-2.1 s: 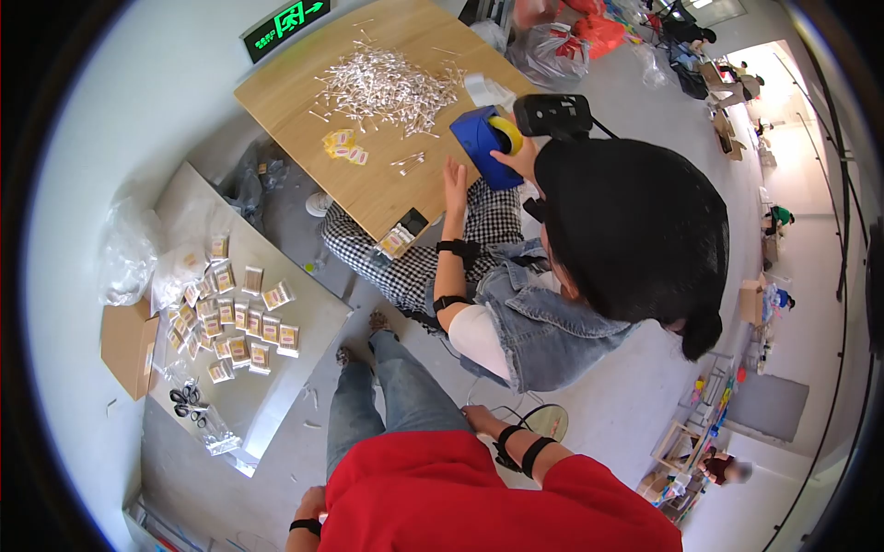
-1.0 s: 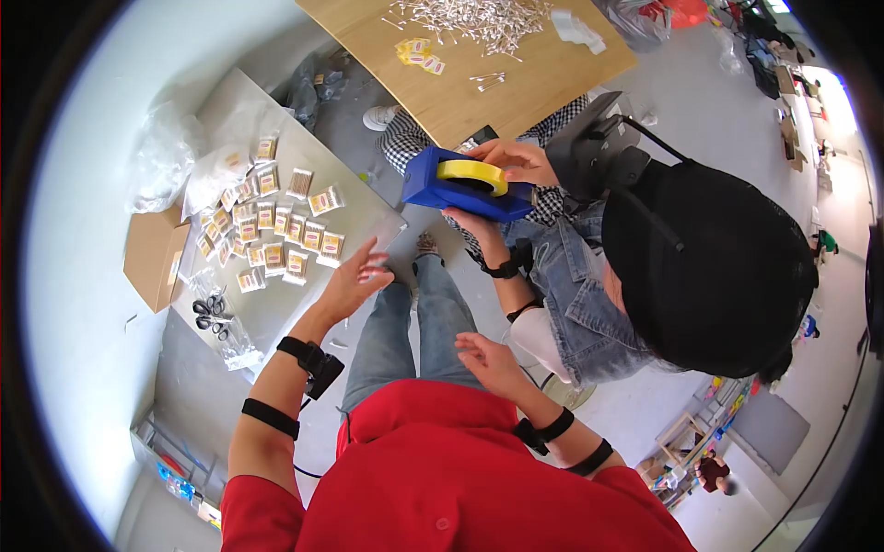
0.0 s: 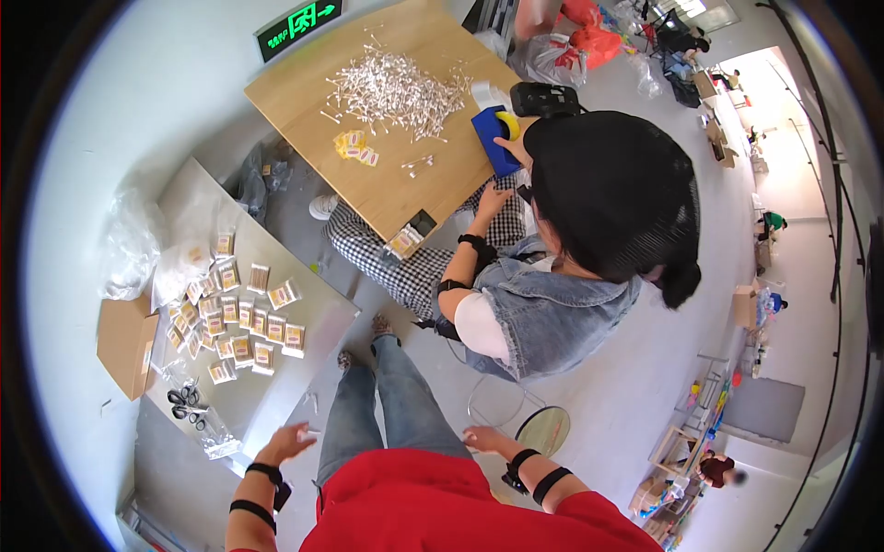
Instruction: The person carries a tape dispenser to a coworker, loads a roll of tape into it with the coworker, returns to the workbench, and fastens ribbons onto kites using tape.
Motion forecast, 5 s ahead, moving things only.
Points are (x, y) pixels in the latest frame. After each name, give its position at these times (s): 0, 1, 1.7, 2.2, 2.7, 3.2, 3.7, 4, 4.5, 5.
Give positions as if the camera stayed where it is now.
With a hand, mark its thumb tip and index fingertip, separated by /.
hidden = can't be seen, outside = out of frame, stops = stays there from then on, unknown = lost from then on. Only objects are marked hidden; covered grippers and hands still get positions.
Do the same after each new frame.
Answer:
left hand: (314, 443)/(306, 423) (307, 470)/(308, 460) (304, 472)/(303, 461) (304, 471)/(304, 458) (304, 472)/(303, 459) (303, 475)/(302, 460) (299, 478)/(297, 461) (306, 471)/(307, 462) (295, 387)/(265, 343) (354, 360)/(310, 296)
right hand: (461, 443)/(462, 433) (485, 416)/(473, 432) (480, 410)/(468, 423) (477, 411)/(464, 424) (476, 414)/(464, 426) (478, 410)/(468, 425) (476, 410)/(467, 426) (475, 411)/(467, 426) (455, 414)/(453, 399) (418, 373)/(419, 360)

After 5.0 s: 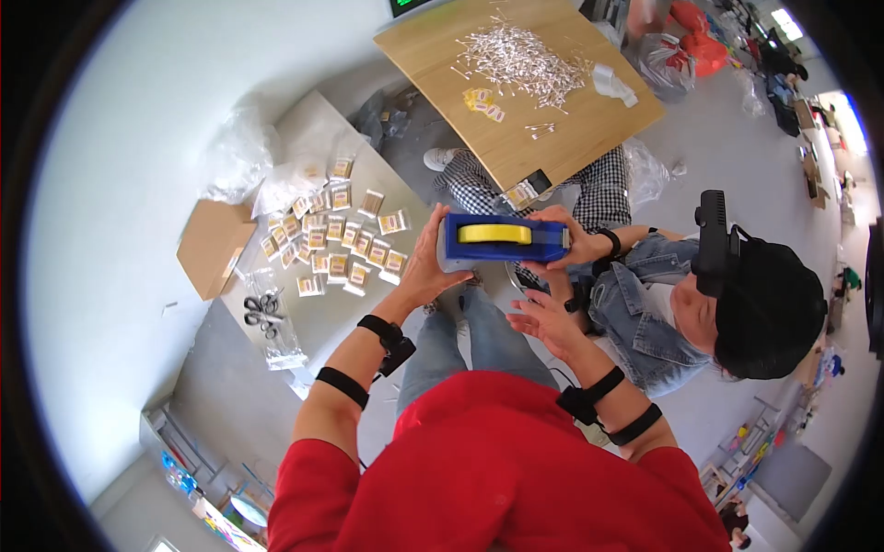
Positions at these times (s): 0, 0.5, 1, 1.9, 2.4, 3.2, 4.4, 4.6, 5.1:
blue tape dispenser with yellow tape roll: (504, 239) (461, 294) (352, 475) outside outside (222, 548) (193, 518) (201, 518) (202, 508)
left hand: (469, 276)/(442, 207) (432, 333)/(405, 278) (338, 519)/(305, 484) outside outside outside/(224, 546) (195, 523)/(197, 518) (203, 523)/(201, 517) (207, 513)/(207, 509)
right hand: (524, 301)/(524, 294) (505, 317)/(487, 323) (390, 420)/(387, 436) outside outside (218, 549)/(221, 545) (188, 518)/(191, 514) (197, 518)/(199, 513) (200, 510)/(202, 507)

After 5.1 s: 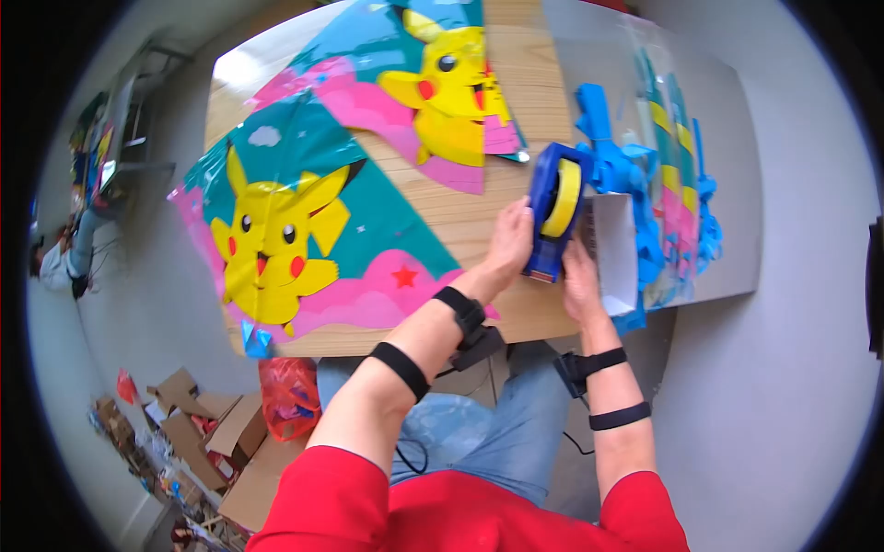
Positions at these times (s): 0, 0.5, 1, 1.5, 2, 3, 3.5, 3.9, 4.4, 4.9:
Pikachu kite: (293, 232) (293, 232) (293, 232) (293, 232) (293, 232) (272, 277) (281, 301) (312, 297) stops
long blue kite tail ribbon: (257, 339) (257, 339) (257, 339) (257, 339) (261, 340) (261, 408) (228, 448) (313, 332) (384, 376) (460, 315)
left hand: (527, 210)/(529, 201) (334, 391)/(333, 403) (281, 364)/(254, 346) (283, 362)/(272, 345) (284, 361)/(277, 348) (256, 448)/(266, 417) (219, 511)/(200, 460) (219, 489)/(224, 467) (200, 419)/(187, 408) (422, 413)/(425, 391)
right hand: (570, 243)/(563, 227) (478, 391)/(475, 384) (436, 398)/(435, 389) (458, 382)/(460, 371) (477, 345)/(464, 328) (369, 374)/(347, 341) (381, 344)/(379, 324) (316, 461)/(308, 401) (482, 502)/(471, 477) (583, 427)/(594, 416)

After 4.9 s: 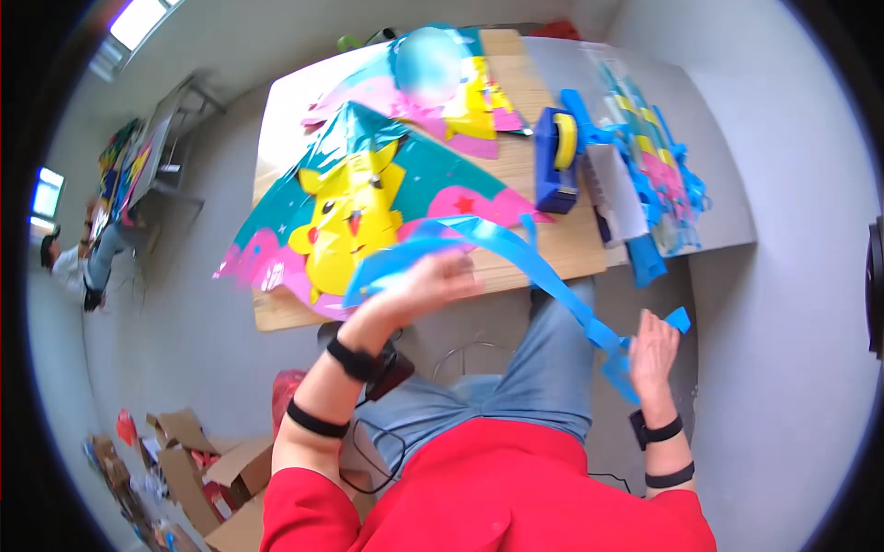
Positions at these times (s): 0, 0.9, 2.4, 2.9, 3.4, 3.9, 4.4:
Pikachu kite: (362, 214) (361, 197) (400, 178) (404, 162) stops
long blue kite tail ribbon: (497, 246) (540, 227) stops
left hand: (478, 282)/(477, 276) (338, 306)/(326, 273) (299, 303)/(295, 302) (310, 308)/(304, 302) (346, 316)/(335, 284) (415, 297)/(423, 276) (444, 305)/(454, 290)
right hand: (640, 332)/(646, 314) (467, 106)/(463, 96) (384, 257)/(369, 237) (360, 305)/(340, 285) (439, 271)/(435, 254) (649, 204)/(646, 201) (659, 200)/(662, 197)

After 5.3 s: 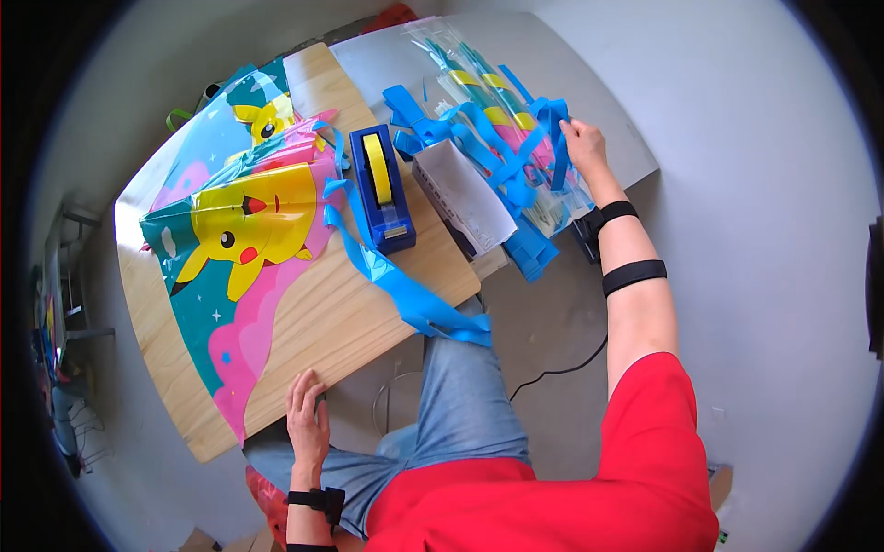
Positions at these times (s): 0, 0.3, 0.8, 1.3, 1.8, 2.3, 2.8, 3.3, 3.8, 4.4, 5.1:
short blue ribbon: (550, 127) (550, 106) (576, 29) (353, 331) (211, 395) (150, 358) (261, 337) (319, 376) (285, 405) (217, 444) (218, 432)
short blue ribbon: hidden hidden hidden hidden (398, 305) (504, 168) (499, 121) (460, 190) hidden hidden hidden
short blue ribbon: hidden hidden hidden hidden hidden hidden hidden hidden (374, 329) (519, 151) (482, 142)
left hand: (321, 406)/(323, 391) (324, 412)/(323, 393) (336, 399)/(337, 381) (342, 347)/(362, 318) (154, 424)/(156, 398) (86, 343)/(105, 328) (239, 343)/(247, 341) (320, 397)/(326, 391) (243, 425)/(251, 420) (179, 470)/(198, 474) (198, 436)/(209, 429)
right hand: (559, 122)/(566, 134) (581, 94)/(587, 106) (615, 20)/(598, 19) (401, 336)/(374, 303) (479, 248)/(454, 222) (578, 75)/(564, 71) (518, 102)/(529, 104) (321, 334)/(316, 348) (382, 301)/(370, 295) (536, 123)/(543, 122) (483, 127)/(495, 119)

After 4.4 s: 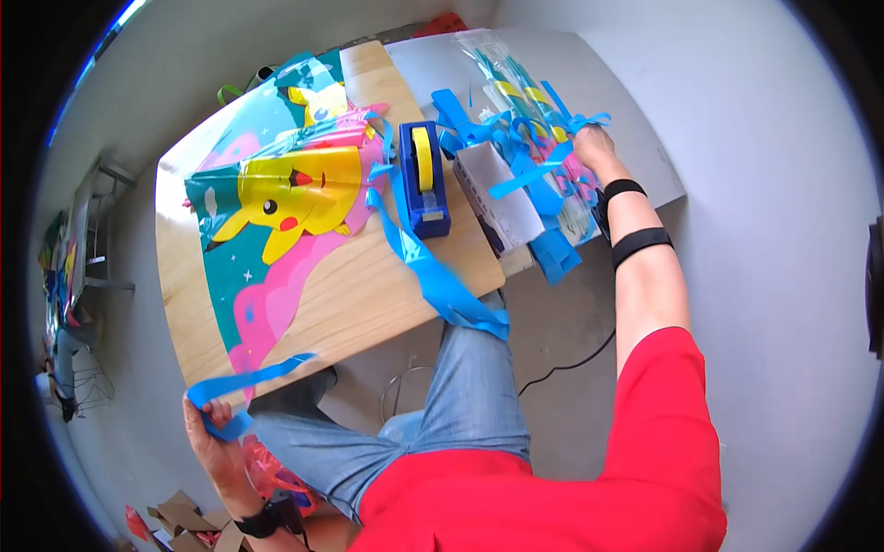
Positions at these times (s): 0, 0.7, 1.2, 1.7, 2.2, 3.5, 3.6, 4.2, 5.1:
short blue ribbon: (228, 385) (235, 366) (236, 398) (285, 424) (275, 420) (254, 389) (254, 392) (252, 403) (189, 451)
short blue ribbon: (552, 159) (520, 147) (342, 269) hidden hidden hidden hidden hidden hidden
short blue ribbon: hidden hidden hidden hidden hidden hidden hidden (260, 399) (570, 210)
left hand: (183, 401)/(202, 409) (212, 369)/(225, 365) (267, 408)/(274, 407) (257, 430)/(287, 419) (260, 414)/(255, 403) (258, 400)/(256, 393) (259, 401)/(255, 394) (252, 408)/(256, 405) (157, 509)/(156, 496)
right hand: (570, 135)/(577, 135) (521, 133)/(534, 128) (268, 427)/(244, 390) (297, 450)/(304, 456) (299, 444)/(304, 434) (249, 374)/(255, 372) (251, 379)/(258, 375) (265, 405)/(267, 405) (679, 88)/(675, 89)

